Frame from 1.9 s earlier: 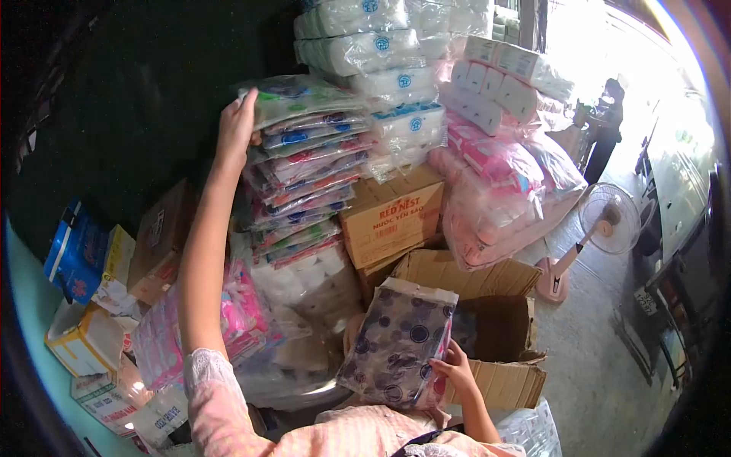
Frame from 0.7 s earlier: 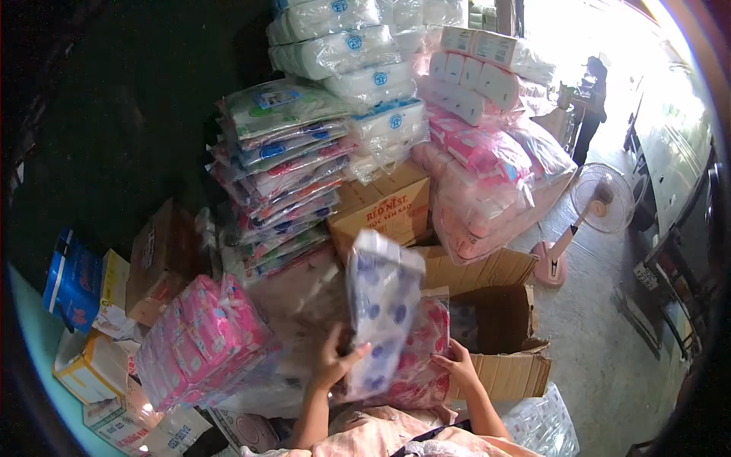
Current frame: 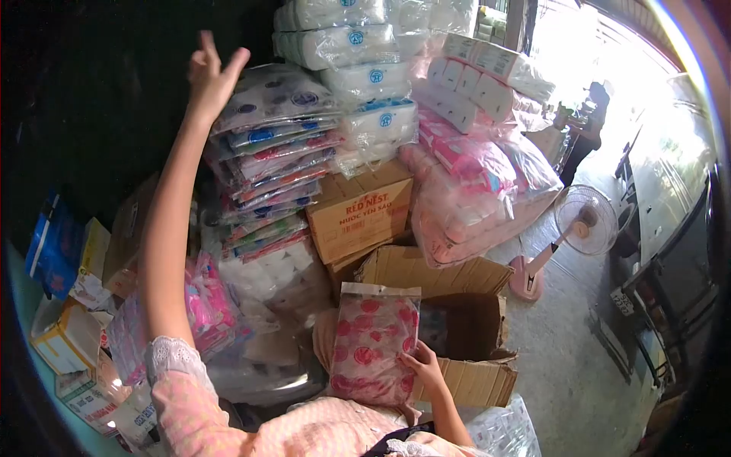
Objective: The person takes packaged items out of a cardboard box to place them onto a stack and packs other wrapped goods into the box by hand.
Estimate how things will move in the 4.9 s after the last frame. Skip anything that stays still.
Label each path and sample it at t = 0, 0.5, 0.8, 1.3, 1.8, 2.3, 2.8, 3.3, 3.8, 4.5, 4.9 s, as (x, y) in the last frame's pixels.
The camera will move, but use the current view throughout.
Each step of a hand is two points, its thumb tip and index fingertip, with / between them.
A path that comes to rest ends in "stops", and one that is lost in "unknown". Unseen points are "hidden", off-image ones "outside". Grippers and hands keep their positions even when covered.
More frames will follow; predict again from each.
pink dotted packet: (376, 345) (377, 342) (376, 340) (375, 342) (384, 323) (375, 340) (376, 335) (375, 342) stops
left hand: (249, 55)/(200, 36) (305, 109)/(285, 86) (357, 150)/(364, 140) (242, 445)/outside (153, 417)/outside (263, 425)/outside outside unknown

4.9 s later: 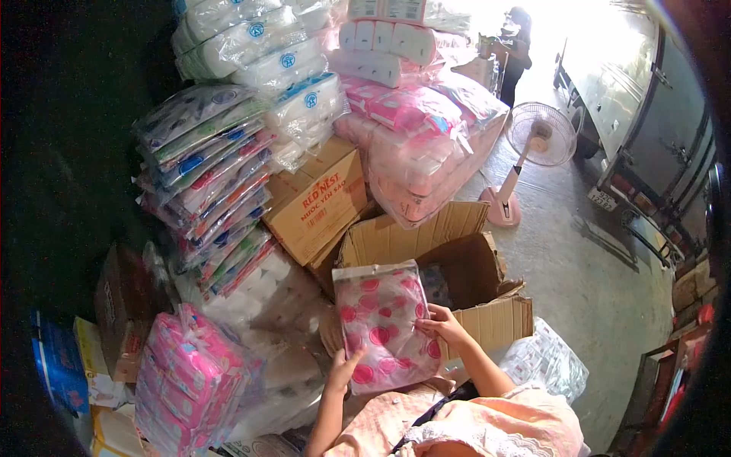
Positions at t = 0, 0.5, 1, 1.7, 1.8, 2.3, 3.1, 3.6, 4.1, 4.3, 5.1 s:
pink dotted packet: (386, 327) (360, 296) (355, 283) (348, 283) (291, 284) (94, 142) (190, 105) stops
left hand: (362, 347)/(360, 348) (336, 341)/(334, 339) (320, 345)/(318, 339) (332, 358)/(324, 337) (280, 338)/(267, 320) (40, 149)/(59, 119) (157, 109)/(153, 115) (352, 262)/(353, 243) (374, 269)/(364, 266) (366, 263)/(363, 262) (382, 264)/(379, 256)
right hand: (419, 321)/(414, 312) (425, 299)/(425, 278) (417, 294)/(465, 214) (405, 334)/(399, 309) (418, 307)/(436, 261) (440, 301)/(444, 305) (441, 297)/(445, 302) (436, 285)/(441, 284) (426, 282)/(435, 283) (405, 268)/(408, 266) (398, 299)/(397, 272)

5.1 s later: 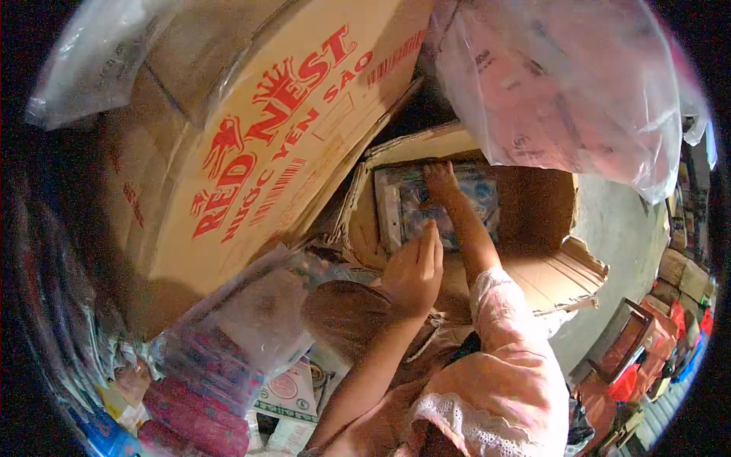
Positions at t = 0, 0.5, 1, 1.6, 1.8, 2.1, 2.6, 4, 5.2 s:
blue dotted packet: (436, 208) (437, 210) (441, 213) (493, 263) (501, 326) outside (454, 380) hidden hidden
left hand: (435, 236)/(430, 221) (436, 236)/(432, 224) (432, 225)/(428, 215) (432, 296)/(399, 273) (426, 389)/(362, 379) outside/(417, 429) (421, 415)/(412, 390) unknown
right hand: (422, 207)/(424, 165) (429, 210)/(419, 175) (436, 212)/(433, 188) (490, 275)/(488, 245) (536, 344)/(564, 314) outside (513, 391)/(509, 362) (485, 403)/(481, 375) (484, 389)/(478, 362)

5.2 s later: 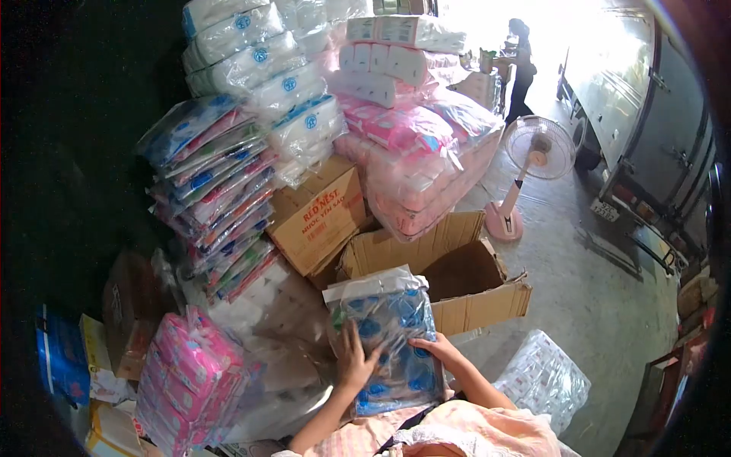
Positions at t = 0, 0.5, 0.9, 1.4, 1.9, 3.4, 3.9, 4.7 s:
blue dotted packet: (386, 340) (381, 343) (307, 236) (162, 76) (192, 126) stops
green dotted packet: hidden hidden (372, 341) (368, 338) (371, 336) (365, 337) (363, 339) (356, 336)
left hand: (379, 351)/(353, 326) (355, 364)/(348, 356) (240, 304)/(236, 290) (117, 105)/(112, 94) (135, 119)/(113, 112) (357, 365)/(329, 347) (351, 365)/(326, 349) (339, 363)/(327, 351)
right hand: (413, 341)/(412, 339) (417, 338)/(408, 331) (410, 340)/(404, 340) (409, 336)/(406, 339) (412, 335)/(409, 338) (461, 282)/(538, 199) unknown

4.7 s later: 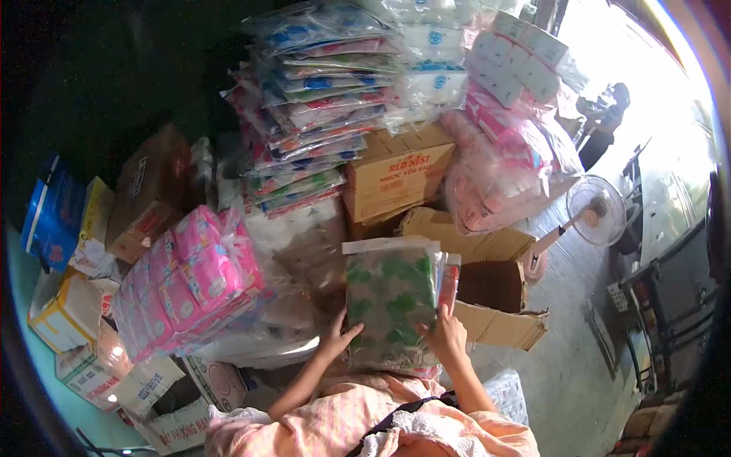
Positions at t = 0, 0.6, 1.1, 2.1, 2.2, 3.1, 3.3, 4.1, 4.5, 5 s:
green dotted packet: (392, 304) (442, 128) outside (260, 23) stops
red dotted packet: hidden (389, 309) (387, 299) (405, 317) (403, 320) (337, 24) (302, 6) (274, 6) stops
left hand: (361, 323)/(350, 306) (370, 327)/(361, 314) (370, 321)/(366, 310) (376, 329)/(355, 305) (377, 329)/(355, 304) (232, 18)/(227, 18) (247, 0)/(242, 10) (196, 177)/(187, 161) (348, 352)/(339, 346) (366, 346)/(354, 340)
right hand: (420, 326)/(439, 318) (555, 218)/(556, 197) outside (428, 332)/(445, 324) (437, 331)/(452, 328) outside outside (303, 103)/(272, 58) (450, 301)/(459, 306) (431, 341)/(444, 342)

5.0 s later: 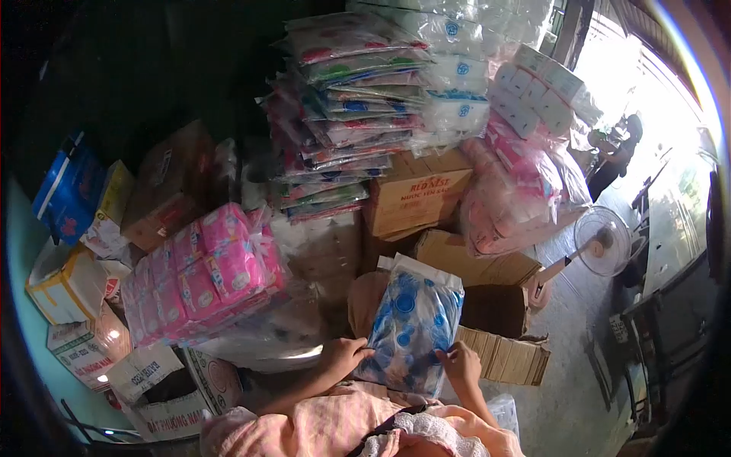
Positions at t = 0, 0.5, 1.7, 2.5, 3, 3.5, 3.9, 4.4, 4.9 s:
blue circle patterned packet: (411, 326) (414, 204) (357, 40) (357, 40) hidden hidden hidden hidden hidden
orange dotted packet with blue label: hidden (399, 357) (412, 317) (394, 277) (351, 7) (347, 27) stops
orange dotted packet: hidden hidden hidden (408, 321) (408, 321) (408, 321) (407, 320) (408, 320) (412, 299)
left hand: (375, 353)/(363, 346) (328, 288)/(329, 289) (374, 339)/(357, 324) (345, 318)/(342, 309) (300, 48)/(269, 27) (340, 94)/(308, 35) (347, 52)/(348, 29) (340, 214)/(327, 186) (367, 334)/(362, 319)
right hand: (437, 353)/(449, 356) (481, 259)/(481, 257) (458, 318)/(468, 311) (431, 325)/(429, 320) (426, 31)/(420, 35) (462, 168)/(461, 137) (445, 313)/(462, 290) (444, 328)/(462, 316) (442, 321)/(448, 313)

